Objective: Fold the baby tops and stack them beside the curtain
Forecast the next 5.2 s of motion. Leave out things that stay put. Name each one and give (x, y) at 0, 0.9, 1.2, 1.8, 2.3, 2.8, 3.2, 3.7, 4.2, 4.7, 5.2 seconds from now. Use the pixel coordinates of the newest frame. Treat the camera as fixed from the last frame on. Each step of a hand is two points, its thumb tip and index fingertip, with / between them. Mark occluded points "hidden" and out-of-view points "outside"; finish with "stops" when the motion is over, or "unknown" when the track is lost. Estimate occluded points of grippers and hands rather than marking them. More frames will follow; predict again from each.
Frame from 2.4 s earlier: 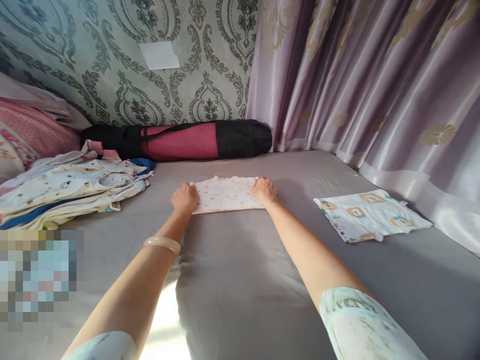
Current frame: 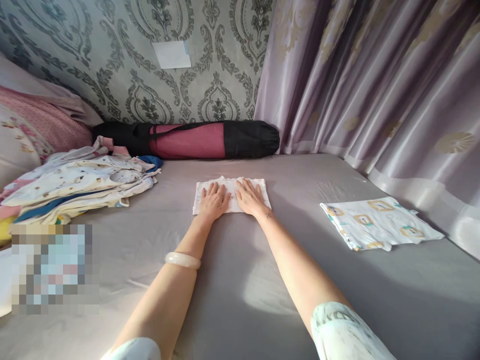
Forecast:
left hand: (228, 193)/(223, 185) (220, 189)/(213, 181) (220, 192)/(214, 185) (213, 192)/(212, 183) (203, 185)/(205, 178) (196, 183)/(197, 176) (189, 183)/(189, 175) (186, 184)/(185, 175) (187, 183)/(187, 174) (222, 190)/(225, 183) (224, 193)/(223, 186)
right hand: (237, 190)/(238, 181) (242, 187)/(245, 178) (243, 189)/(246, 180) (228, 191)/(231, 182) (220, 189)/(224, 180) (215, 191)/(220, 183) (203, 192)/(209, 183) (192, 193)/(197, 183) (193, 191)/(195, 183) (236, 189)/(239, 179) (238, 189)/(240, 179)

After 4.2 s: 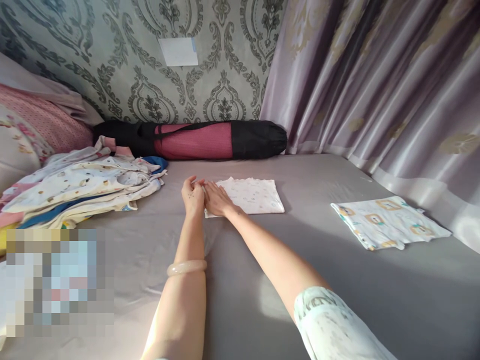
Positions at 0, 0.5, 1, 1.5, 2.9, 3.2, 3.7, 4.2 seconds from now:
left hand: (198, 185)/(196, 175) (234, 191)/(236, 184) (235, 195)/(233, 187) (230, 194)/(226, 187) (240, 189)/(238, 181) (241, 194)/(237, 185) (240, 201)/(235, 190) (229, 197)/(222, 187)
right hand: (204, 193)/(204, 185) (247, 190)/(248, 181) (249, 191)/(250, 181) (257, 188)/(262, 181) (244, 189)/(240, 181) (248, 193)/(244, 183) (247, 197)/(244, 187) (260, 192)/(261, 183)

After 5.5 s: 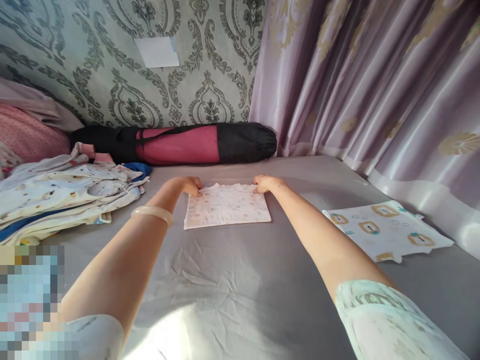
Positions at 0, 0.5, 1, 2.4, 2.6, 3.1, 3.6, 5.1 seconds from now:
pale pink printed baby top: (227, 205) (227, 202) (226, 192) (228, 232) (227, 229) stops
left hand: (198, 196)/(200, 194) (198, 194)/(199, 192) (190, 179)/(192, 178) (216, 233)/(221, 218) (223, 229)/(226, 212) (224, 225)/(225, 212) (224, 222)/(226, 209) (205, 224)/(202, 211)
right hand: (253, 193)/(254, 187) (256, 191)/(254, 185) (264, 179)/(261, 174) (236, 231)/(231, 213) (227, 228)/(225, 210) (229, 226)/(226, 210) (229, 224)/(225, 210) (251, 215)/(252, 202)

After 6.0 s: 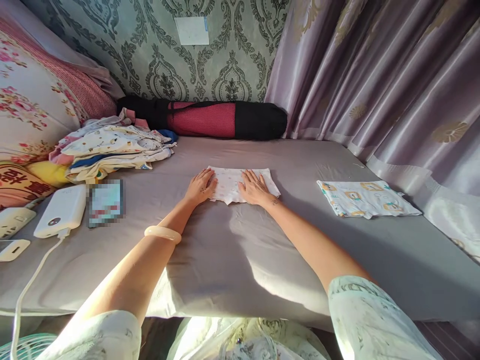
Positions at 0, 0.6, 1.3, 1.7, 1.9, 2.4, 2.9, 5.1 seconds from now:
left hand: (215, 181)/(214, 172) (211, 179)/(214, 171) (204, 172)/(208, 167) (208, 172)/(211, 167) (207, 172)/(210, 167) (232, 179)/(231, 173) (227, 178)/(226, 172) (215, 175)/(209, 177)
right hand: (240, 183)/(242, 174) (225, 184)/(228, 174) (210, 184)/(212, 175) (208, 178)/(208, 171) (216, 174)/(215, 166) (238, 181)/(236, 173) (247, 179)/(246, 171) (269, 182)/(270, 184)

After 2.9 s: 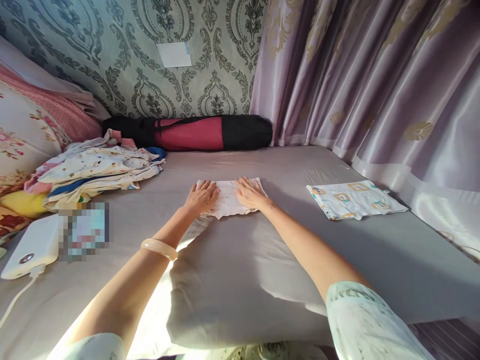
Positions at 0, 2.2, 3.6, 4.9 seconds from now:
pale pink printed baby top: (229, 197) (232, 199) (388, 196) (368, 195)
left hand: (217, 191)/(216, 185) (204, 190)/(198, 192) (338, 189)/(332, 192) (325, 195)/(316, 194)
right hand: (237, 190)/(236, 182) (259, 192)/(260, 193) (401, 190)/(401, 186) (384, 190)/(387, 188)

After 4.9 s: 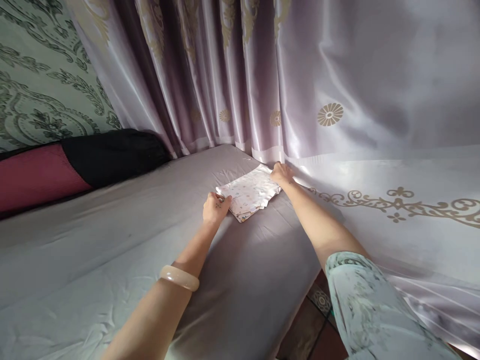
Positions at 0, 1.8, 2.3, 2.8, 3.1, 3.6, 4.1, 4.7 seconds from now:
pale pink printed baby top: (249, 191) (157, 224) stops
left hand: (229, 197)/(223, 198) (98, 269)/(98, 251) (57, 283)/(64, 264) outside unknown

